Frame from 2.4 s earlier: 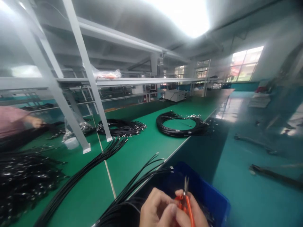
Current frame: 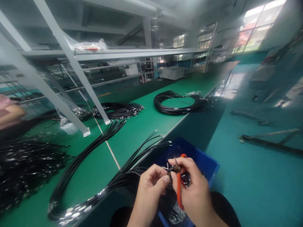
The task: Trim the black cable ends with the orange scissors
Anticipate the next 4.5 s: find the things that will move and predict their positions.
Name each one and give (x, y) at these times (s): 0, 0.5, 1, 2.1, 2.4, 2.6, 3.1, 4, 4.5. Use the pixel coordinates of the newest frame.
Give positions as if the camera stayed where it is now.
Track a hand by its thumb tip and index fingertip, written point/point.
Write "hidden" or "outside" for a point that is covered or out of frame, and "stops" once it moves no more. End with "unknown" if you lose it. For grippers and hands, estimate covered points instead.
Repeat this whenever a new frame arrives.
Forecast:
orange-handled scissors: (180, 177) (174, 178) (178, 191) (180, 191) (180, 188) (180, 187) (185, 177) (187, 187) (184, 186)
black cable: (168, 170) (164, 172) (161, 167) (164, 167) (166, 168) (167, 168) (171, 171) (165, 168) (166, 170)
left hand: (171, 176)/(167, 181) (167, 174)/(167, 176) (164, 168)/(165, 167) (165, 169)/(166, 169) (167, 170)/(168, 172) (167, 170)/(169, 172) (171, 174)/(173, 178) (165, 170)/(166, 174) (167, 172)/(168, 176)
right hand: (173, 172)/(174, 164) (173, 174)/(170, 168) (167, 194)/(166, 191) (170, 194)/(171, 193) (170, 186)/(170, 187) (170, 184)/(170, 187) (176, 172)/(179, 160) (183, 191)/(175, 186) (176, 185)/(174, 189)

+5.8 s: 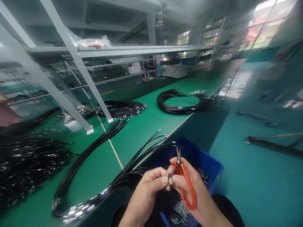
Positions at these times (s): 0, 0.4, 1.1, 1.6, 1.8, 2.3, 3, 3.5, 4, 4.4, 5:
orange-handled scissors: (184, 177) (201, 176) (213, 171) (214, 172) (211, 176) (197, 177) (198, 177) (189, 179) (190, 179) (189, 178) (191, 177)
black cable: (169, 176) (178, 174) (178, 157) stops
black cable: hidden hidden (142, 156) (162, 145) (181, 164) (182, 176) (181, 177) (177, 172) (175, 172) stops
left hand: (169, 179)/(170, 188) (175, 176)/(176, 180) (138, 156)/(138, 159) (158, 148)/(160, 145) (177, 165)/(181, 166) (182, 178)/(183, 185) (180, 178)/(180, 185) (178, 174)/(176, 177) (176, 172)/(174, 176) (167, 174)/(174, 169) (174, 178)/(173, 181)
right hand: (171, 177)/(173, 162) (189, 168)/(188, 158) (200, 162)/(201, 154) (203, 162)/(203, 154) (196, 165)/(199, 158) (184, 169)/(189, 158) (185, 166)/(189, 158) (177, 171)/(182, 162) (178, 171)/(180, 163) (177, 168)/(179, 161) (179, 166)/(181, 159)

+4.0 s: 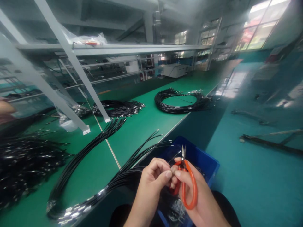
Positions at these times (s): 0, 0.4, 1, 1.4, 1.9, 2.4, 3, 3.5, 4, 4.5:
orange-handled scissors: (187, 177) (185, 176) (187, 175) (189, 178) (177, 176) (176, 180) (176, 186) (179, 186) (179, 184) (182, 190)
black cable: (171, 171) (170, 169) (170, 171) (169, 170) (167, 168) (161, 164) (165, 165) (165, 164) (167, 163) (167, 163)
left hand: (172, 171)/(170, 175) (164, 172)/(171, 168) (170, 176)/(170, 179) (169, 175)/(168, 178) (168, 172)/(168, 176) (162, 166)/(163, 167) (166, 168)/(167, 170) (167, 167)/(167, 167) stops
right hand: (175, 169)/(176, 161) (173, 166)/(175, 160) (175, 165)/(178, 158) (177, 167)/(182, 157) (173, 172)/(173, 163) unknown

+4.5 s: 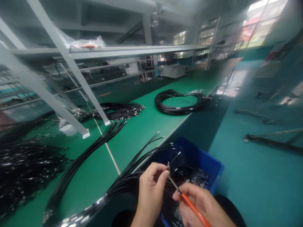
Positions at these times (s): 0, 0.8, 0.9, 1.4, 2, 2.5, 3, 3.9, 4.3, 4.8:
orange-handled scissors: (186, 199) (184, 191) (184, 191) (184, 193) (189, 180) (189, 181) (186, 182) (188, 190) (185, 188) (183, 191)
black cable: (168, 168) (168, 171) (168, 171) (168, 170) (173, 174) (174, 174) (175, 174) (166, 173) (166, 172) (164, 170)
left hand: (168, 171)/(170, 173) (170, 174)/(169, 176) (170, 175)/(170, 177) (169, 175)/(169, 178) (173, 177)/(176, 183) (174, 177)/(176, 185) (174, 178)/(175, 186) (166, 174)/(165, 177) stops
right hand: (175, 208)/(175, 201) (175, 199)/(173, 188) (174, 198)/(173, 189) (176, 204)/(175, 194) (176, 169)/(182, 162) (175, 170)/(182, 162) (179, 171)/(182, 163) (180, 195)/(174, 191) (178, 189)/(175, 190) (175, 200)/(177, 187)

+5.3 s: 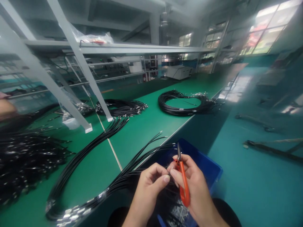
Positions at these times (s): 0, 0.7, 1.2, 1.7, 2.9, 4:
orange-handled scissors: (182, 175) (181, 179) (179, 181) (184, 190) (177, 192) (184, 179)
black cable: (169, 175) (166, 174) (168, 173) (157, 167) (160, 170) (165, 173)
left hand: (171, 176)/(169, 181) (167, 175)/(164, 182) (170, 175)/(167, 183) (156, 169)/(156, 175) (158, 172)/(159, 176) (163, 174)/(164, 180)
right hand: (170, 169)/(175, 159) (166, 172)/(174, 160) (169, 171)/(176, 162) (172, 199)/(169, 186) (167, 200)/(168, 195) (172, 170)/(178, 160)

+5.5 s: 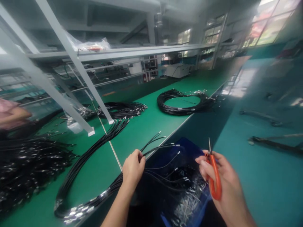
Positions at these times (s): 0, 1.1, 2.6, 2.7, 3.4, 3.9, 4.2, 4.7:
orange-handled scissors: (214, 170) (192, 170) (182, 171) (181, 171) (178, 173) (180, 173) (179, 172) (179, 170)
black cable: (146, 153) (178, 169) (168, 169) (168, 170) (167, 165) (166, 167) (164, 168) (163, 164)
left hand: (143, 158)/(144, 158) (183, 172)/(176, 175) (169, 171)/(168, 178) (170, 172)/(168, 179) (168, 166)/(166, 168) (166, 166)/(165, 169) (165, 165)/(164, 168) (160, 167)/(164, 161)
right hand: (201, 159)/(205, 152) (181, 162)/(186, 153) (169, 163)/(178, 152) (168, 164)/(178, 153) (165, 165)/(173, 155) (167, 165)/(173, 156) (169, 165)/(173, 157) (169, 161)/(173, 155)

